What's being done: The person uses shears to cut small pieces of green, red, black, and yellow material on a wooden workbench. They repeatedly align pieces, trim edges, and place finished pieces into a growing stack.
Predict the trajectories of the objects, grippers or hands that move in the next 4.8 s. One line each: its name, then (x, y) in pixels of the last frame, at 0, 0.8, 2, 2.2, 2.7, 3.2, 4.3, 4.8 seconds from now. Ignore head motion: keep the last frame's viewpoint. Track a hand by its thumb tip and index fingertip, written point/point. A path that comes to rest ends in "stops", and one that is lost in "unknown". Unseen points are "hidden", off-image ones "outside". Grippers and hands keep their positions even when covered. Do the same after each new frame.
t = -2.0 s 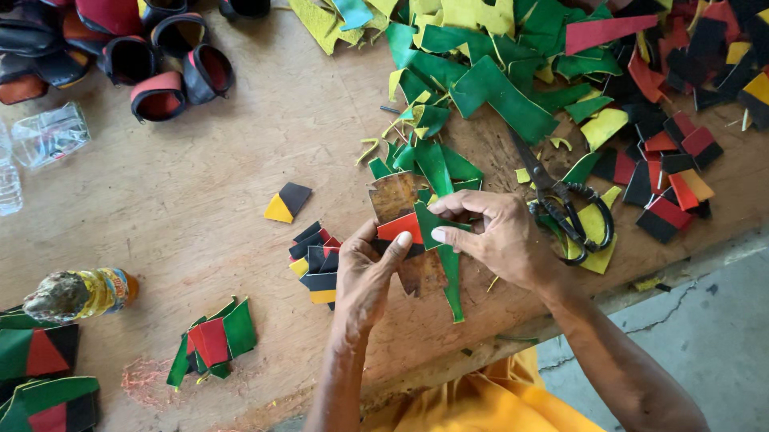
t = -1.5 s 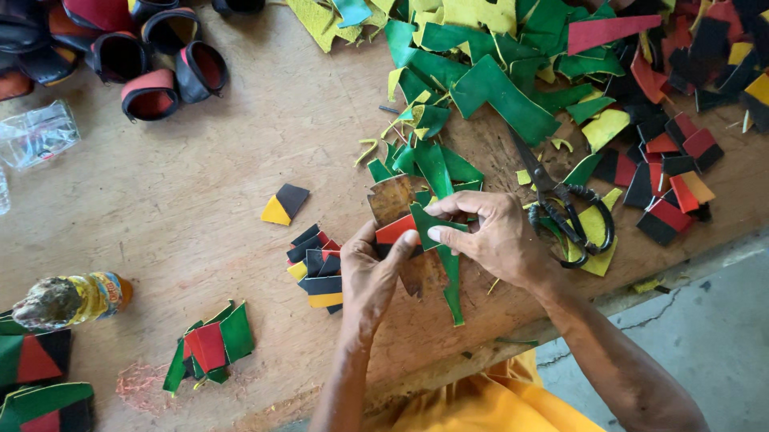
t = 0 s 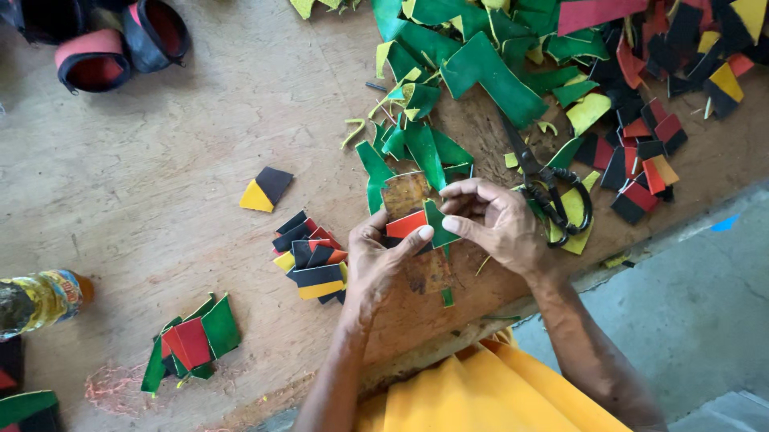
small green leather piece: (440, 224) (443, 221) (440, 229) (439, 234) (449, 239) (446, 235) (441, 225) (442, 225)
right hand: (450, 223)/(446, 193) (447, 220)/(446, 196) (444, 228)/(439, 205) (441, 225)/(437, 202) (509, 171)/(497, 171) (466, 225)/(458, 209) (449, 228)/(454, 215) (446, 231)/(449, 214)

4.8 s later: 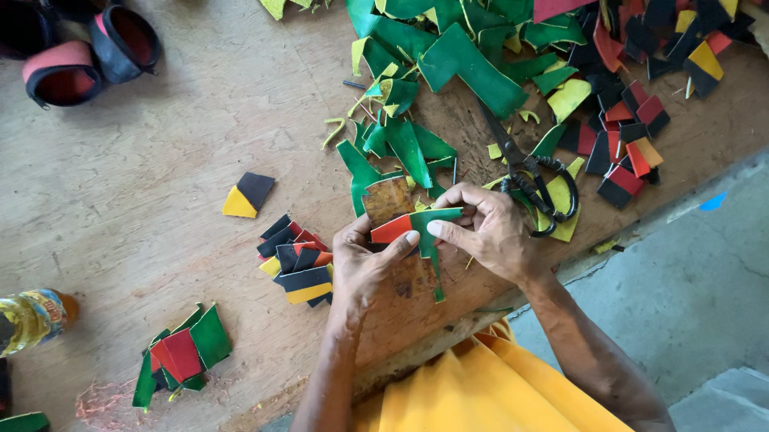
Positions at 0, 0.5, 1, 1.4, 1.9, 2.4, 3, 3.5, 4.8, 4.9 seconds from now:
brown template card: (389, 203) (387, 203) (387, 203) (387, 205) (373, 202) stops
small green leather piece: (429, 223) (426, 222) (426, 221) (429, 222) (419, 215) (420, 216) (423, 217) (456, 237) (455, 134) (455, 134)
left hand: (414, 235)/(405, 214) (414, 235)/(407, 216) (416, 235)/(405, 214) (414, 235)/(405, 217) (405, 229)/(397, 214) (407, 231)/(398, 215) (408, 232)/(399, 213) (407, 229)/(397, 211) (403, 231)/(390, 209) (404, 230)/(391, 208)
right hand: (434, 228)/(436, 212) (431, 223)/(431, 211) (430, 221)/(431, 209) (467, 206)/(433, 198) (498, 175)/(461, 178) (508, 173)/(467, 182) (463, 220)/(453, 189) (458, 224)/(452, 213) (453, 188)/(454, 159) (460, 204)/(464, 164)

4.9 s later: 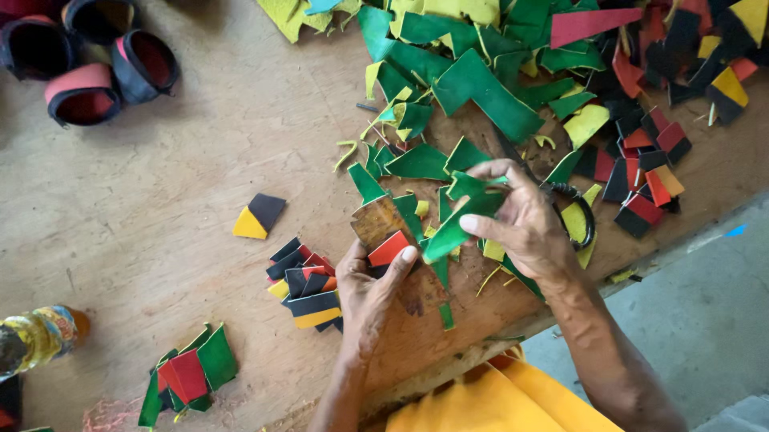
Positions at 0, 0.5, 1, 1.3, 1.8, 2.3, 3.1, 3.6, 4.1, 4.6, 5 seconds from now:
large notched green leather scrap: (463, 216) (453, 232) (427, 240) (422, 241) (420, 241) (419, 240) (421, 238) (421, 240) (425, 248) (433, 260) (433, 262)
right hand: (468, 223)/(472, 184) (457, 253)/(453, 227) (430, 254)/(433, 232) (443, 231)/(421, 225) (447, 255)/(440, 237) (444, 253)/(434, 228) (431, 248)/(431, 221) (430, 251)/(428, 226) (516, 192)/(477, 192) (457, 228)/(458, 221) (458, 232)/(459, 225)

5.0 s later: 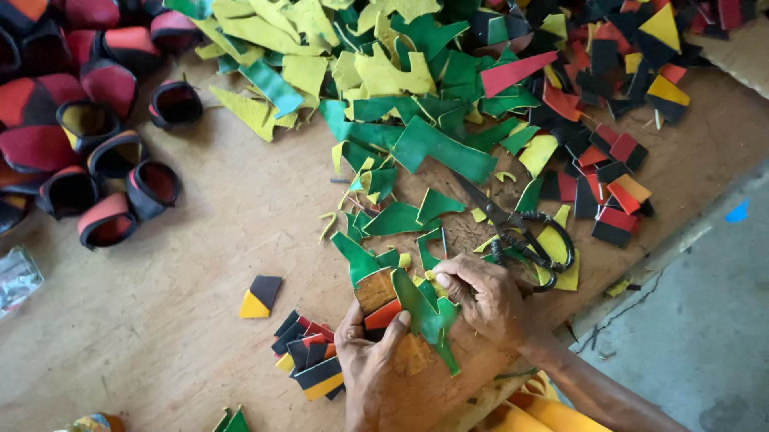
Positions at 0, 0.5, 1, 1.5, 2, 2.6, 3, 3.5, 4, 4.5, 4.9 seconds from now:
brown template card: (377, 293) (368, 297) (361, 338) (345, 345) (342, 334) (358, 328) (361, 331) (362, 330) (353, 290) (362, 290) (365, 288)
red and black leather patch: (382, 318) (373, 321) (348, 326) (328, 330) (326, 323) (345, 320) (347, 322) (349, 321) (357, 309) (360, 303) (365, 303)
small green leather piece: (437, 205) (437, 205) hidden hidden hidden hidden hidden hidden hidden hidden (425, 223)
large notched green leather scrap: (423, 310) (414, 314) (379, 325) (346, 334) (344, 322) (375, 315) (378, 317) (380, 317) (382, 288) (402, 235) (402, 228)
elongated wavy green leather scrap: (357, 258) (357, 258) (357, 258) (340, 247) (289, 206) stops
leaf-shaped green leather scrap: (395, 220) (395, 220) (395, 220) (395, 220) (395, 220) (362, 209) (376, 277) stops
left hand: (406, 311)/(395, 291) (397, 317)/(381, 291) (365, 327)/(350, 301) (344, 339)/(332, 314) (341, 329)/(329, 302) (364, 321)/(342, 287) (367, 323)/(346, 289) (367, 322)/(346, 289) (378, 303)/(366, 287) (380, 297)/(366, 279) (385, 299)/(372, 278)
right hand: (439, 279)/(440, 272) (441, 243)/(437, 222) (418, 207)/(424, 199) (383, 260)/(375, 256) (408, 280)/(389, 246) (392, 240)/(385, 212) (402, 253)/(395, 244) (362, 232)/(357, 205) (403, 281)/(391, 252) (424, 232)/(403, 204) (435, 215)/(428, 183)

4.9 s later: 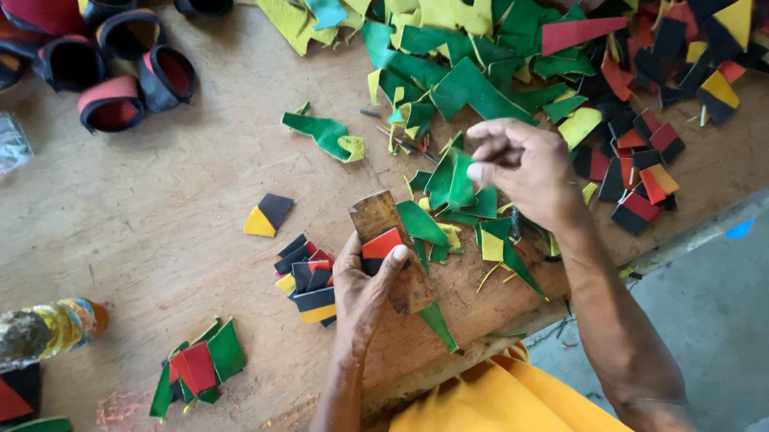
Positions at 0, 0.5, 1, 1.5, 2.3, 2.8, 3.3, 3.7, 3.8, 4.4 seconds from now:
brown template card: (384, 234) (381, 228) (373, 230) (374, 231) (373, 227) (373, 224) (398, 216) (408, 274) stops
red and black leather patch: (382, 248) (381, 248) (369, 254) (369, 256) (370, 251) (372, 248) (401, 243) (410, 233) stops
small green leather piece: (454, 180) (414, 236) (408, 245) (410, 241) (409, 242) (412, 252) (432, 237) (435, 244) (436, 244) (409, 199)
left hand: (405, 247)/(393, 226) (402, 248)/(391, 223) (397, 252)/(386, 229) (400, 253)/(388, 234) (400, 250)/(389, 231) (398, 249)/(388, 228) (418, 251)/(366, 209) (438, 259)/(427, 249) (436, 253)/(421, 248) (405, 211)/(381, 194)
right hand: (471, 171)/(471, 136) (421, 227)/(416, 199) (415, 224)/(405, 205) (414, 247)/(405, 217) (423, 247)/(439, 246) (423, 256)/(426, 245) (448, 239)/(446, 231) (509, 232)/(523, 210) (516, 235)/(547, 195) (507, 249)/(507, 234)

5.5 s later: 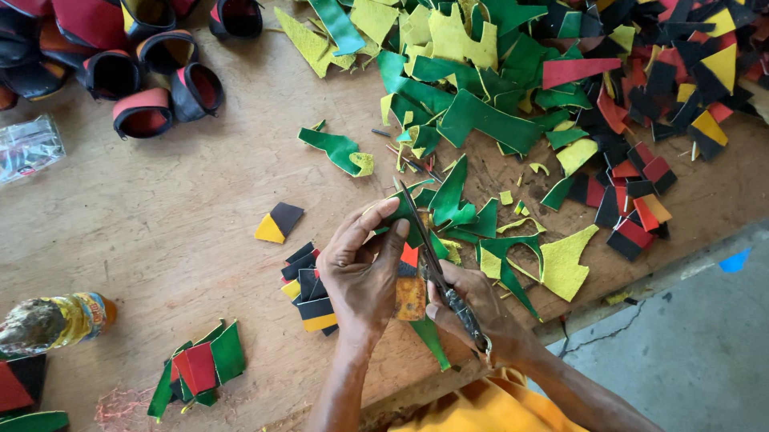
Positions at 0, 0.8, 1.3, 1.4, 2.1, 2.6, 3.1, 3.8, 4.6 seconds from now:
brown template card: (408, 295) (408, 295) (408, 295) (408, 295) (410, 245) (414, 245) (408, 261) (400, 264) (400, 270)
red and black leather patch: (408, 258) (408, 258) (408, 258) (408, 258) (405, 258) (408, 261) (403, 254) (389, 255) (384, 257)
small green leather piece: (404, 206) (421, 211) (416, 227) (418, 240) (445, 250) (432, 255) (427, 252) (419, 254) (421, 260)
black-handled shears: (439, 278) (443, 281) (510, 214) (522, 201) stops
left hand: (403, 228)/(393, 202) (417, 231)/(409, 205) (418, 235)/(403, 204) (418, 249)/(408, 221) (402, 270)/(384, 238) (410, 273)/(385, 234) (407, 261)/(393, 229) (409, 259)/(390, 241) (407, 260)/(393, 241)
right hand: (429, 309)/(441, 300) (431, 299)/(443, 302) (510, 239)/(524, 216) (517, 239)/(546, 197) (461, 256)/(464, 243) (444, 262)/(439, 254) (438, 258)/(434, 244) (429, 263)/(425, 247) (444, 239)/(429, 240)

